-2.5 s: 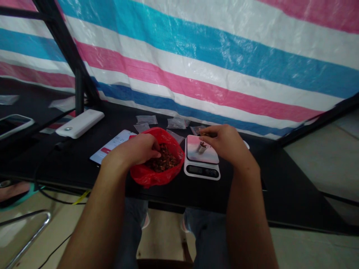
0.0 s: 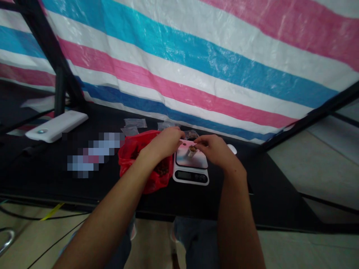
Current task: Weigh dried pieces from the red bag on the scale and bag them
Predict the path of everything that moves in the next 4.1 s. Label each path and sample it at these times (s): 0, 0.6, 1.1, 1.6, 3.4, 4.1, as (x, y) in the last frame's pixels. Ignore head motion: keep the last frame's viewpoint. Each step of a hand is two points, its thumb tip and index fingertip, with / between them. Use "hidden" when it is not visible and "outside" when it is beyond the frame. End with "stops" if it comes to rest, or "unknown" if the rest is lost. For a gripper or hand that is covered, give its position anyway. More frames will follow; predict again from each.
left hand: (180, 141)/(183, 142) (182, 143)/(183, 146) (194, 146)/(196, 150) (194, 146)/(197, 149) (147, 164)/(149, 165) (148, 164)/(149, 169)
right hand: (196, 145)/(192, 147) (200, 146)/(195, 148) (201, 146)/(195, 148) (202, 145)/(196, 146) (154, 161)/(151, 161) (158, 165)/(153, 170)

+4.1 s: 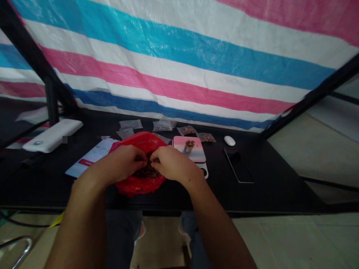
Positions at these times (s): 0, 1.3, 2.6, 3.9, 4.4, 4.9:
pinch of brown dried pieces: (153, 161) (197, 137) (196, 140) (197, 140) (190, 143) (190, 143)
right hand: (154, 164)/(150, 169) (194, 139)/(189, 140) (192, 143)/(188, 143) (192, 144)/(190, 140) (197, 157)/(198, 157) (198, 154)/(195, 159)

